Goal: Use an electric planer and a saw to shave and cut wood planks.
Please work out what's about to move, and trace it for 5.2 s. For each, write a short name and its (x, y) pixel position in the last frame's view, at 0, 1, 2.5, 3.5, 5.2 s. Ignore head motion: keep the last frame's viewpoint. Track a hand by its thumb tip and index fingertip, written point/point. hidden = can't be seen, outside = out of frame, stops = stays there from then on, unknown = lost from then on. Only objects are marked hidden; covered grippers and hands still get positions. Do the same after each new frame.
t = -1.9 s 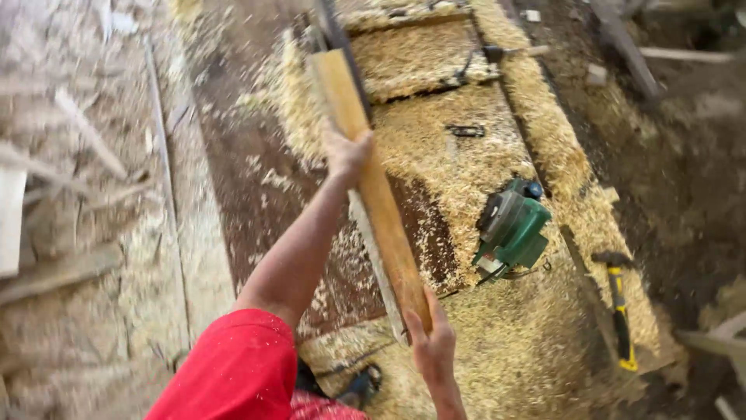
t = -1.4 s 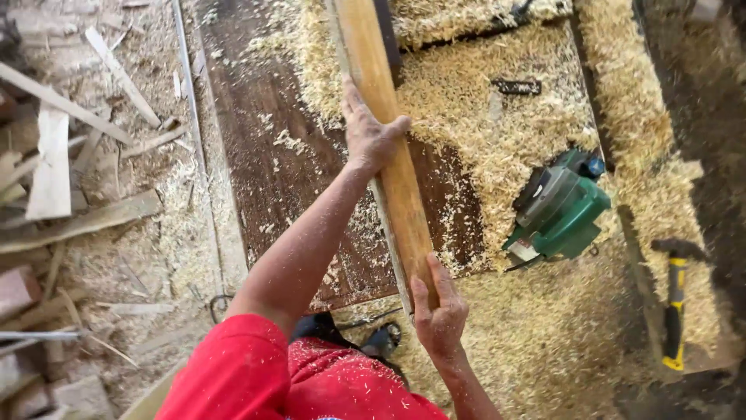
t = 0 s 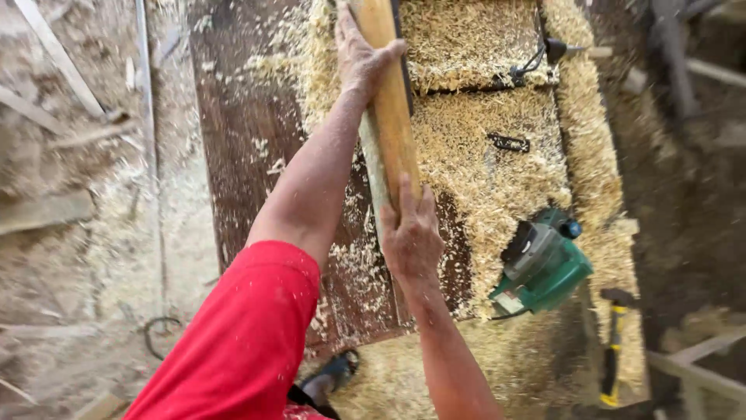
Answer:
wooden plank with bark on one side: (386, 105) (364, 58) (345, 40) (351, 15) outside
left hand: (396, 51)/(330, 7) (377, 118)/(364, 93) (346, 106)/(362, 94) (359, 66)/(363, 52) (259, 126)/(241, 121)
right hand: (390, 203)/(411, 176) (376, 148)/(400, 119) (351, 70)/(382, 31) (350, 22)/outside outside

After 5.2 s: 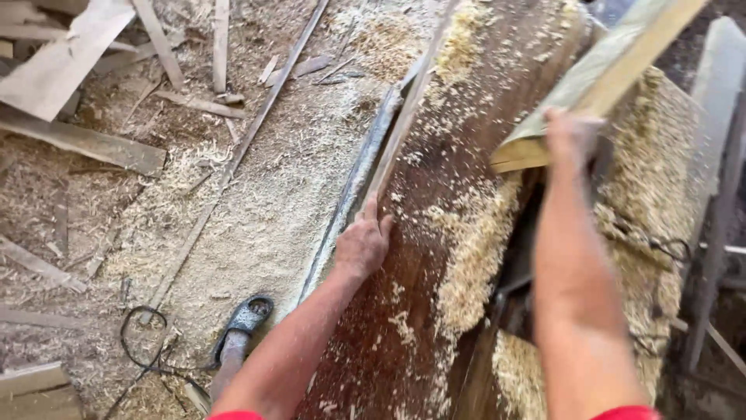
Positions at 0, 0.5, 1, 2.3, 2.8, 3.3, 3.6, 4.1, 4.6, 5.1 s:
wooden plank with bark on one side: (600, 76) (505, 234) outside outside outside outside outside outside outside outside
left hand: (389, 216)/(367, 193) (286, 206)/(296, 206) outside/(53, 277) outside outside outside/(502, 374) outside/(499, 355) (537, 409)/(515, 349) (540, 397)/(520, 344) (556, 376)/(542, 335)

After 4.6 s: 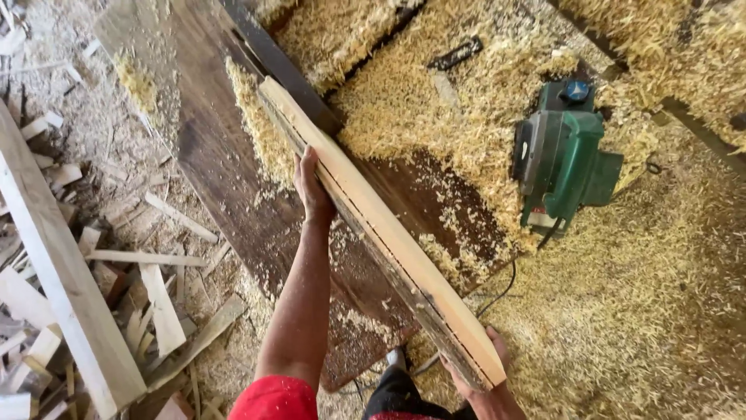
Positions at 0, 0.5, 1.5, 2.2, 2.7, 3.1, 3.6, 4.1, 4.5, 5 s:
wooden plank with bark on one side: (380, 233) (370, 211) (307, 158) (280, 124) (262, 92) (268, 126) (258, 110) (226, 92) (232, 48) (217, 55)
left hand: (305, 154)/(304, 144) (292, 134)/(299, 123) (348, 175)/(308, 173) (309, 130)/(278, 134) (296, 126)/(282, 124) (336, 199)/(317, 185) (307, 157)/(289, 147) (290, 155)/(267, 130) (254, 216)/(243, 206) (247, 209)/(239, 198)

